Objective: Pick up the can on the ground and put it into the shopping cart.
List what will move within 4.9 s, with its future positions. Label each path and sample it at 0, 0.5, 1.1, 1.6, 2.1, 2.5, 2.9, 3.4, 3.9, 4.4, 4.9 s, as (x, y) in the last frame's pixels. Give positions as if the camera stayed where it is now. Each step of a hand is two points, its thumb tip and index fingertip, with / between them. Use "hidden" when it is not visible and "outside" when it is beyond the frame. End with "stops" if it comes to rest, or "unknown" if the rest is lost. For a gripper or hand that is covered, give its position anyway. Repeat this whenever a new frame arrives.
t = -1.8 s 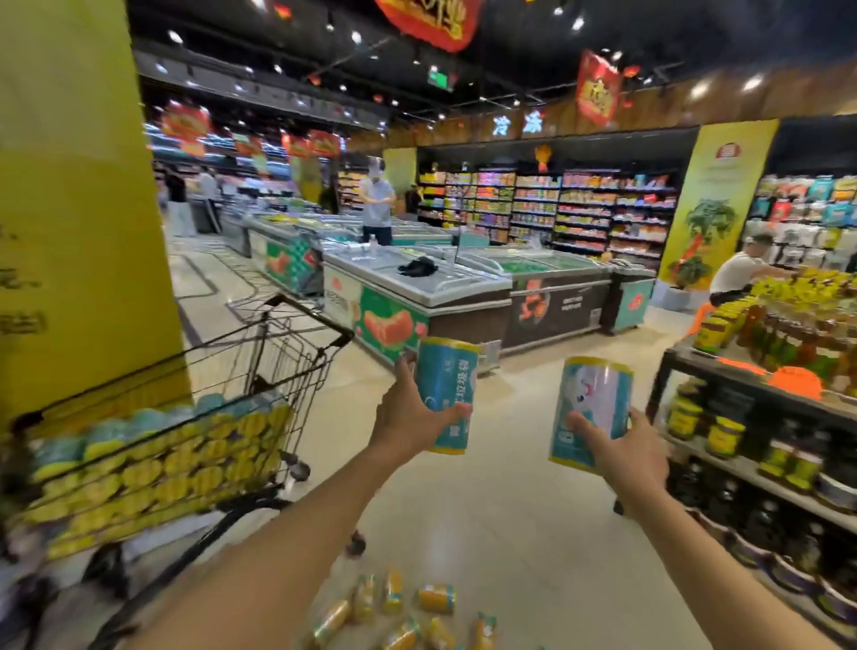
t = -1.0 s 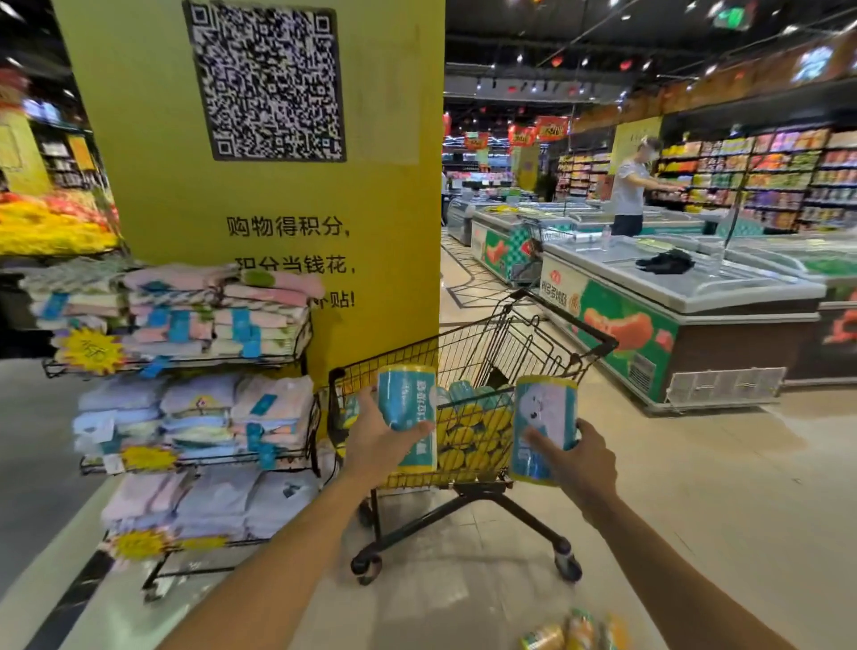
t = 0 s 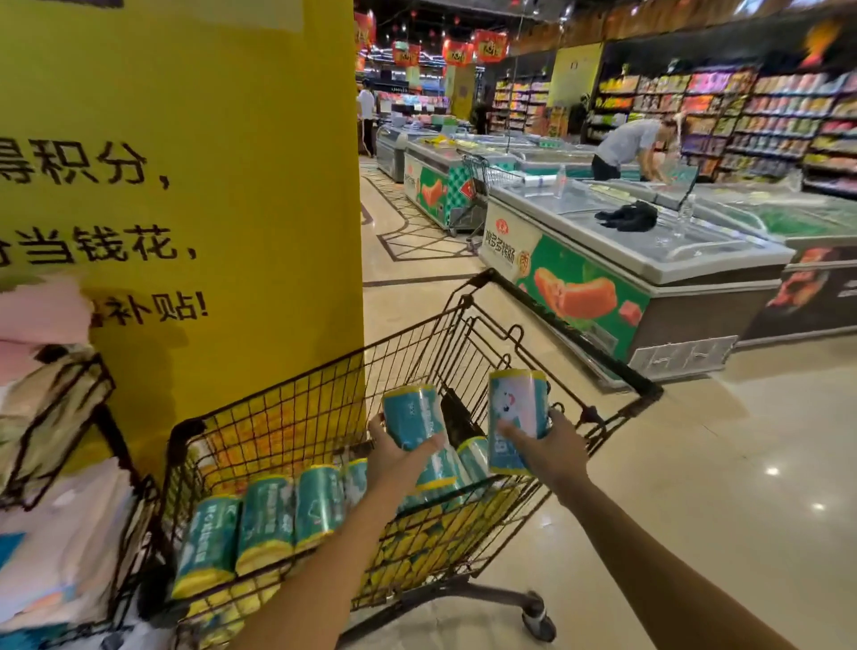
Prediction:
teal can with yellow lid: (418, 436) (457, 443) (467, 447) (469, 449) (470, 447) (467, 453) (467, 453) (467, 453) hidden hidden hidden
teal can with yellow lid: (517, 421) (501, 419) (504, 433) (506, 438) (504, 434) (510, 439) (510, 439) (510, 439) hidden hidden hidden
left hand: (444, 436)/(395, 416) (474, 439)/(455, 450) (477, 447)/(458, 464) (483, 450)/(464, 464) (467, 435)/(446, 436) (465, 397)/(436, 372) (567, 472)/(527, 415) outside unknown
right hand: (498, 418)/(526, 415) (489, 427)/(512, 425) (498, 442)/(514, 439) (499, 450)/(515, 446) (500, 426)/(523, 425) (506, 396)/(525, 371) (607, 471)/(631, 441) outside unknown

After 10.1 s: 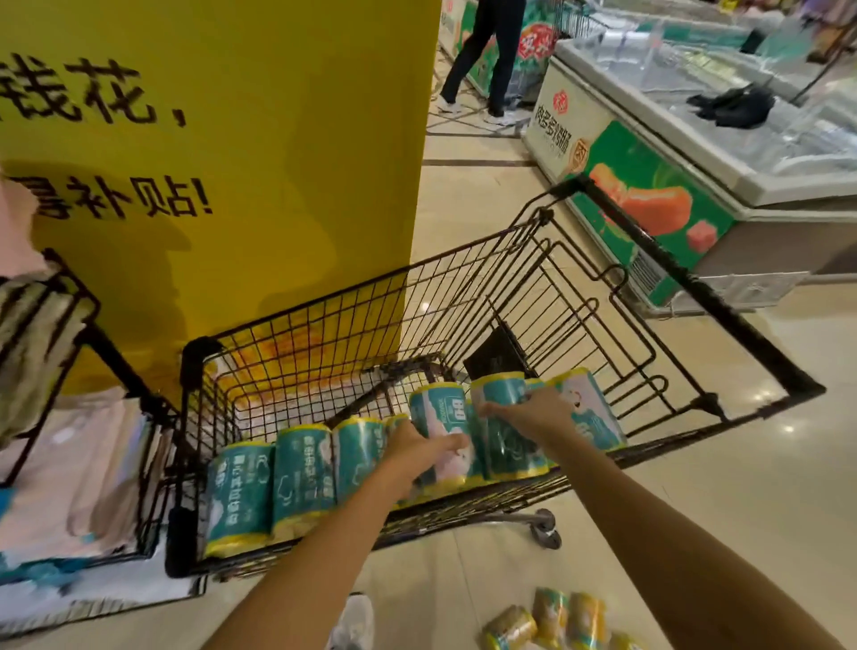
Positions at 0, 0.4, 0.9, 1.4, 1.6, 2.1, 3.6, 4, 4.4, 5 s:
left hand: (464, 435)/(430, 432) (471, 437)/(439, 439) (460, 438)/(438, 442) (463, 440)/(438, 444) (461, 438)/(431, 438) (444, 426)/(408, 380) outside outside outside outside
right hand: (476, 405)/(509, 413) (476, 411)/(509, 413) (471, 408)/(505, 415) (472, 409)/(508, 411) (474, 410)/(506, 414) (506, 397)/(530, 371) outside outside outside outside

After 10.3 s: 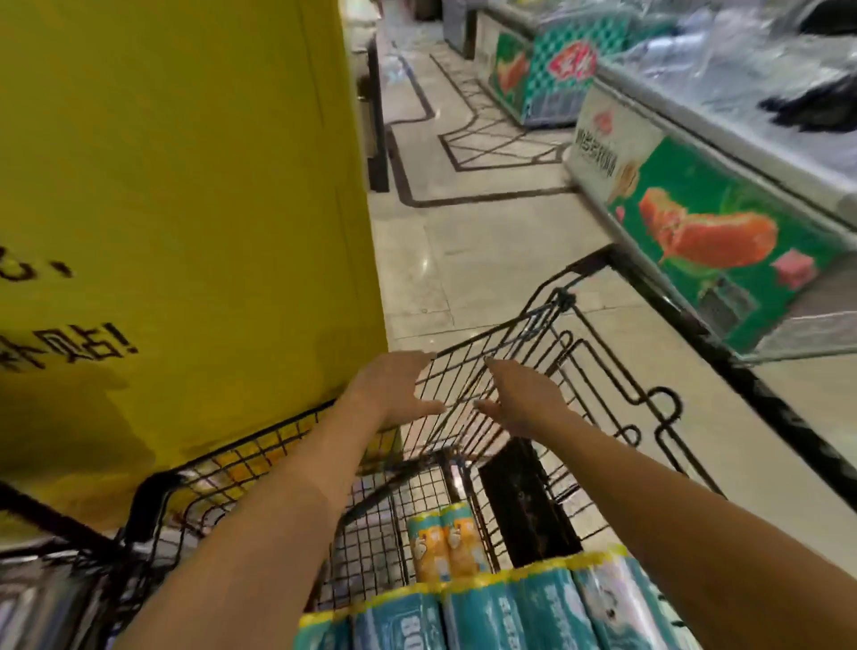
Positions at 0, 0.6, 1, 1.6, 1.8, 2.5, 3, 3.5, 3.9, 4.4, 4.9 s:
left hand: (448, 402)/(435, 344) outside unknown
right hand: (467, 396)/(482, 347) outside unknown

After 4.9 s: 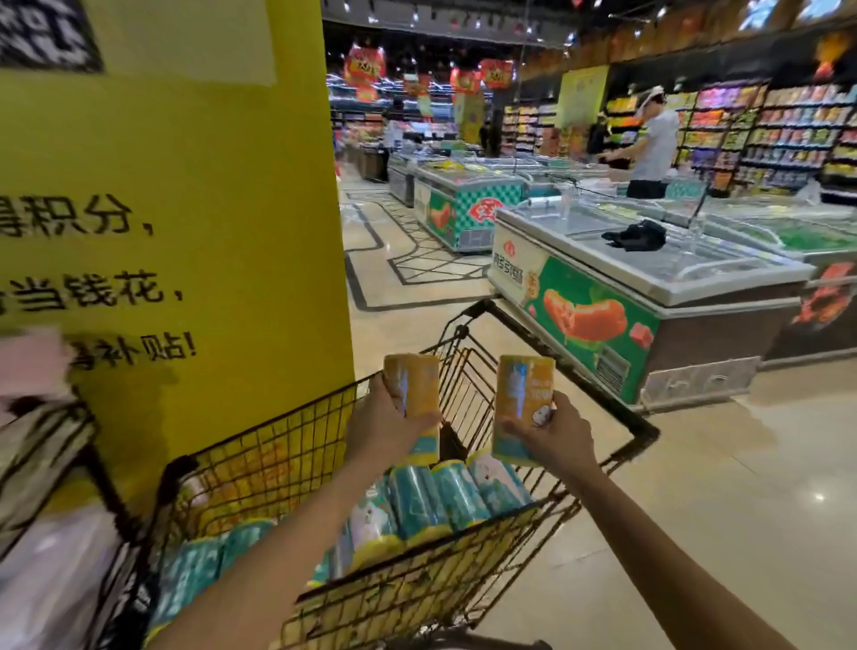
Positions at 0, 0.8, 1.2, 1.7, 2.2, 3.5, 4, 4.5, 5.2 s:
orange can with teal band: (412, 407) (350, 421) (323, 478) (321, 541) (320, 559) (315, 505) hidden hidden hidden
orange can with teal band: (522, 409) (404, 401) (371, 451) (352, 523) (348, 534) (340, 500) hidden hidden hidden
left hand: (436, 401)/(383, 376) (367, 419)/(340, 416) (343, 468)/(317, 477) (330, 529)/(313, 528) (331, 546)/(315, 543) (322, 471)/(312, 445) (418, 420)/(411, 374) (681, 640)/(670, 522) outside
right hand: (493, 414)/(521, 399) (390, 419)/(407, 408) (362, 467)/(375, 459) (336, 540)/(356, 533) (343, 550)/(360, 543) (346, 463)/(355, 447) (422, 420)/(437, 387) outside unknown

